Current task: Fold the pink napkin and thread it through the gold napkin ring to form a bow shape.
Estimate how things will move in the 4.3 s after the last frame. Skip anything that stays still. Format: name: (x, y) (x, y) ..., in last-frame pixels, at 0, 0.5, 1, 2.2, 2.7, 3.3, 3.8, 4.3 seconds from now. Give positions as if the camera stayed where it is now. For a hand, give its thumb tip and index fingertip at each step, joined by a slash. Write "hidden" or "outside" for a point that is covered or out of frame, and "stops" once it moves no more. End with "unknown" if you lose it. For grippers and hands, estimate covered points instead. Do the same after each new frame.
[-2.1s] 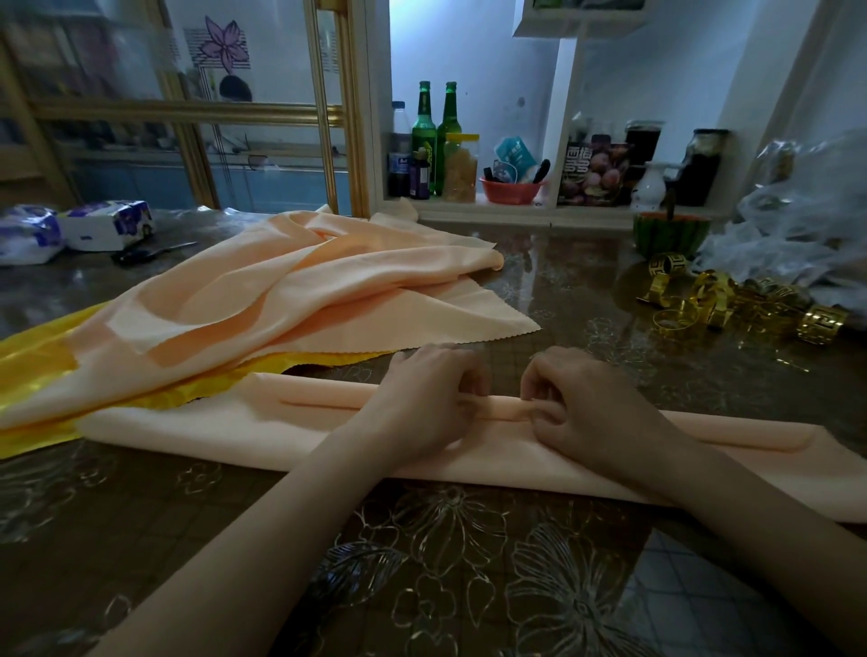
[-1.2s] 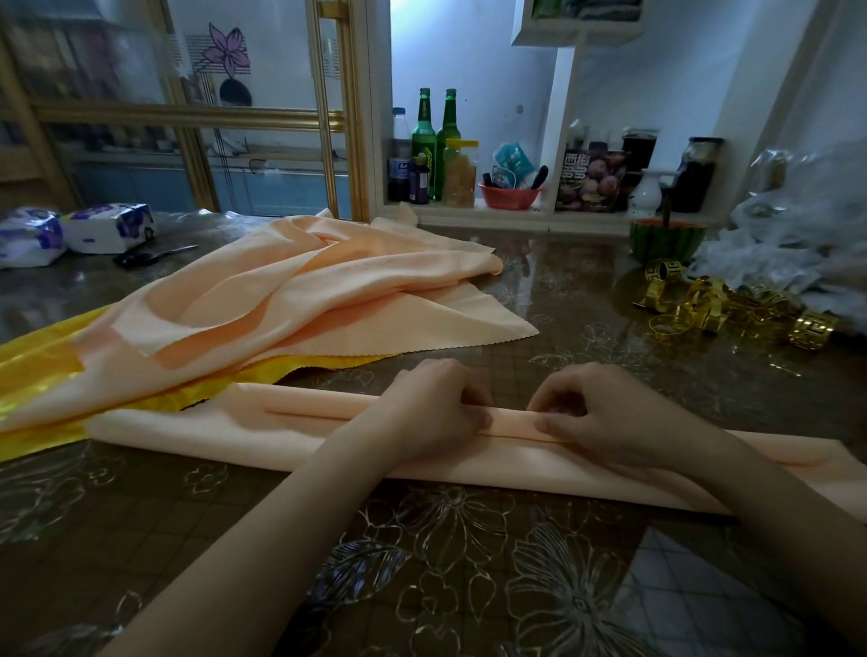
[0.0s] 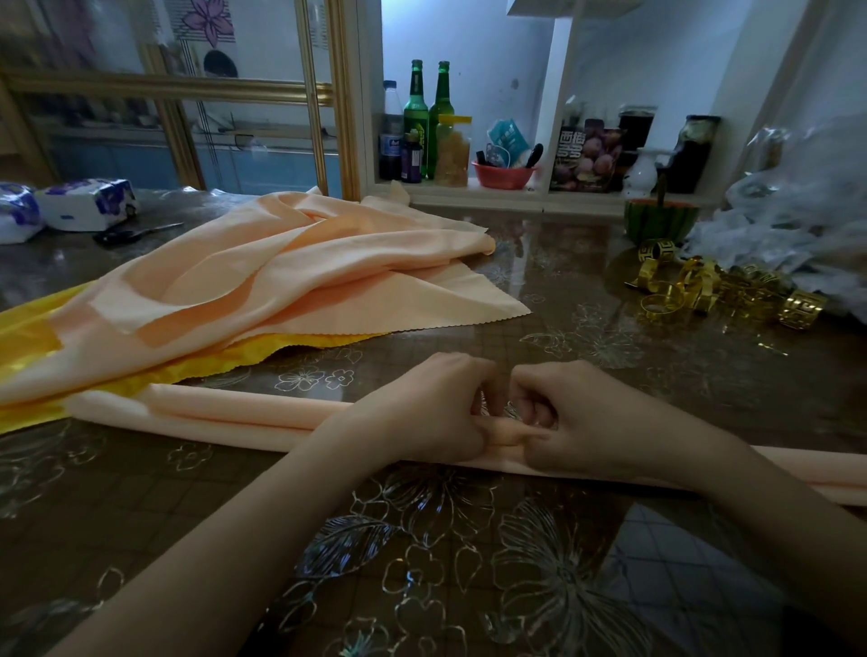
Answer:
pink cloth napkin: (504, 444) (511, 449) (531, 465) (615, 425) (480, 440) (498, 404) (478, 422) (478, 453)
left hand: (499, 418)/(505, 400) (502, 419)/(504, 421) (537, 456)/(503, 448) (564, 404)/(557, 406) (548, 399)/(547, 411) (434, 389)/(427, 383) (446, 365)/(445, 372) (433, 355)/(397, 359)
right hand: (514, 444)/(523, 425) (509, 427)/(509, 422) (517, 479)/(524, 449) (679, 447)/(699, 454) (501, 473)/(500, 496) (509, 421)/(504, 405) (487, 413)/(487, 419) (476, 480)/(475, 444)

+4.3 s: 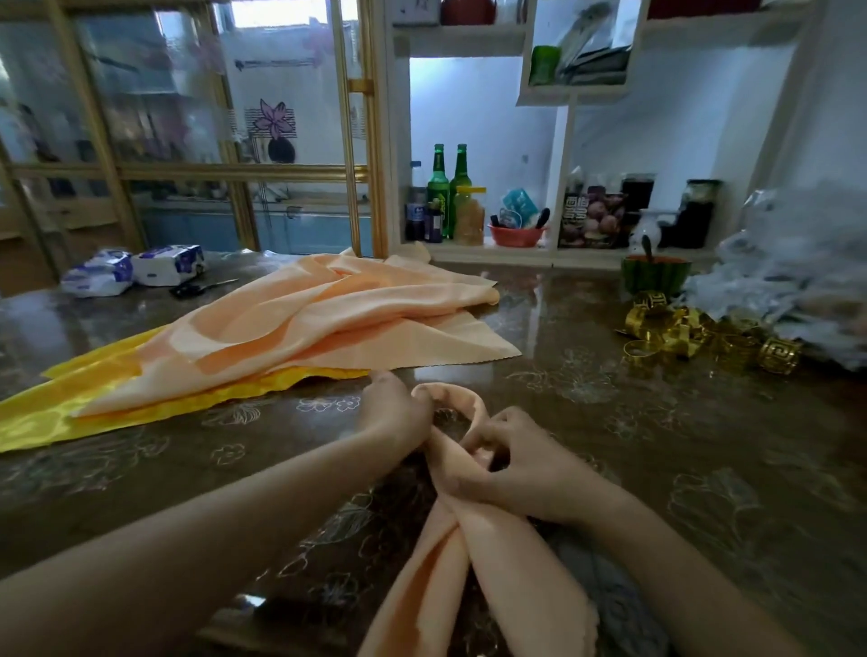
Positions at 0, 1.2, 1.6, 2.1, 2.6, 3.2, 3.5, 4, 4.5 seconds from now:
pink cloth napkin: (454, 467) (524, 370) (535, 384) (533, 377) (529, 382) (525, 366) (525, 364) (564, 382) (552, 385)
gold napkin ring: (639, 352) (639, 352) (635, 361) (640, 412) (646, 385) (608, 398) (601, 391) (560, 370) (542, 358)
left hand: (422, 386)/(395, 390) (590, 391)/(584, 382) (630, 441)/(639, 408) (604, 428)/(606, 419) (609, 407)/(607, 410) (619, 414)/(618, 355) (607, 408)/(606, 362) (556, 383)/(561, 347) (539, 378)/(550, 343)
right hand: (442, 483)/(448, 457) (640, 350)/(635, 331) (629, 359)/(631, 361) (645, 407)/(624, 411) (646, 377)/(632, 379) (600, 383)/(605, 398) (596, 378)/(605, 393) (622, 413)/(633, 427) (555, 360)/(531, 365)

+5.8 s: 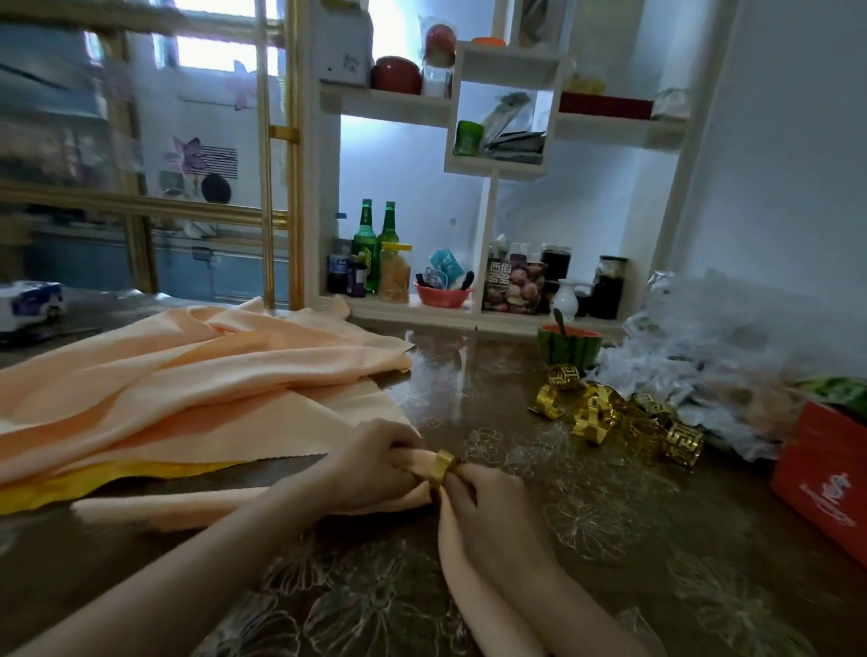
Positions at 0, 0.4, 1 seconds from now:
pink cloth napkin: (427, 477) (433, 525) (441, 509)
gold napkin ring: (442, 469) (439, 503) (429, 475)
left hand: (419, 467)/(425, 456) (419, 512)/(436, 495) (429, 486)/(450, 434)
right hand: (443, 461)/(433, 489) (437, 494)/(438, 530) (427, 464)/(432, 504)

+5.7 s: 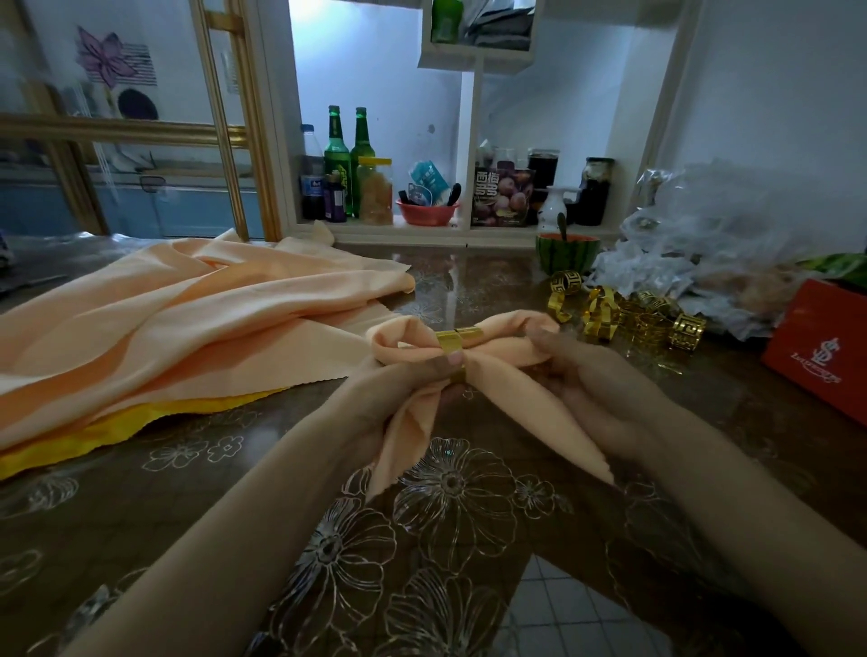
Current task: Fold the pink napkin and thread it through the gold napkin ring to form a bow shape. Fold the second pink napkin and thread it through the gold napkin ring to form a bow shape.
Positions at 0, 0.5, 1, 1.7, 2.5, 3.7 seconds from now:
pink cloth napkin: (477, 356) (486, 359) (493, 361) (511, 372) (710, 364) (806, 419)
gold napkin ring: (457, 340) (475, 340) (477, 346) (490, 365) (706, 373) (771, 384)
left hand: (461, 360)/(457, 356) (481, 366)/(475, 368) (476, 345)/(466, 347) (489, 377)/(486, 370) (676, 381)/(674, 372) (346, 395)/(332, 333)

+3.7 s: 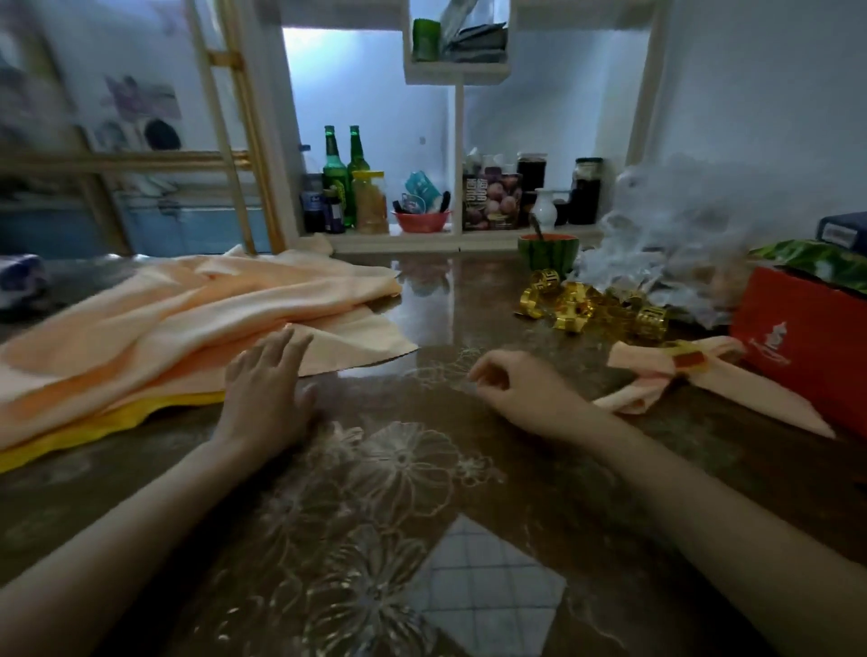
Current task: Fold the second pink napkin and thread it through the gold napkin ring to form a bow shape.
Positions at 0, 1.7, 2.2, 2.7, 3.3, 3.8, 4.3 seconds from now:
pink cloth napkin: (196, 322) (153, 351) (183, 461) (179, 398) (218, 482) (257, 512) (232, 502)
left hand: (309, 388)/(297, 333) (132, 491)/(179, 463) outside/(14, 546) outside (41, 537)/(117, 469) outside (72, 464)/(98, 433)
right hand: (468, 382)/(455, 373) (304, 377)/(291, 374) (362, 615)/(336, 565) (272, 306)/(279, 250) (388, 524)/(399, 541) (372, 500)/(391, 452) (323, 448)/(342, 409)

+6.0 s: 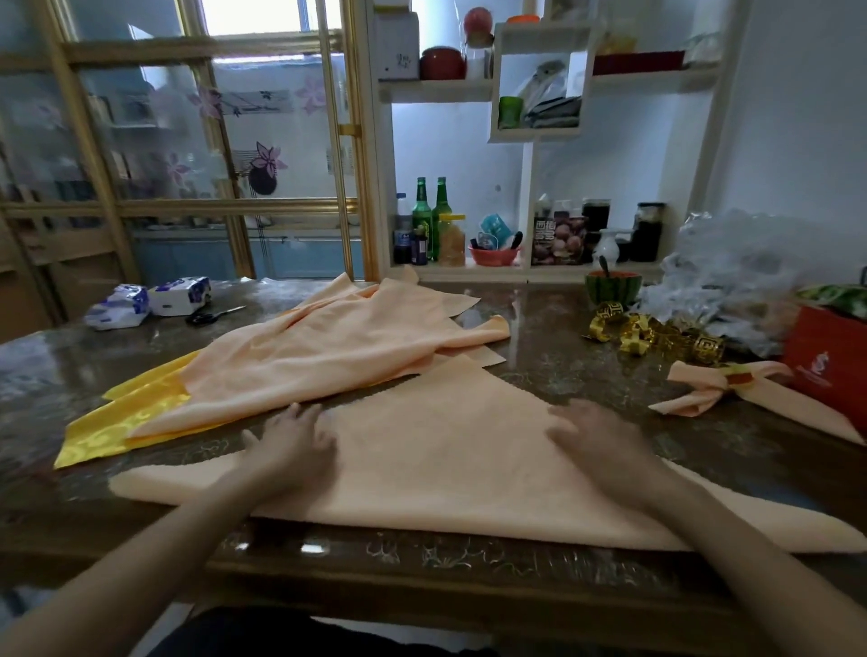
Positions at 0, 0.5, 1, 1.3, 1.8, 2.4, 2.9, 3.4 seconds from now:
pink cloth napkin: (454, 461) (462, 480) (469, 469) (476, 462) (475, 466) (464, 459) (449, 452) (448, 455)
right hand: (550, 425)/(550, 400) (614, 457)/(620, 448) (626, 424)/(614, 431) (529, 447)/(516, 415) (526, 495)/(518, 449) (598, 492)/(581, 468) (590, 544)/(568, 474) (664, 470)/(673, 433)

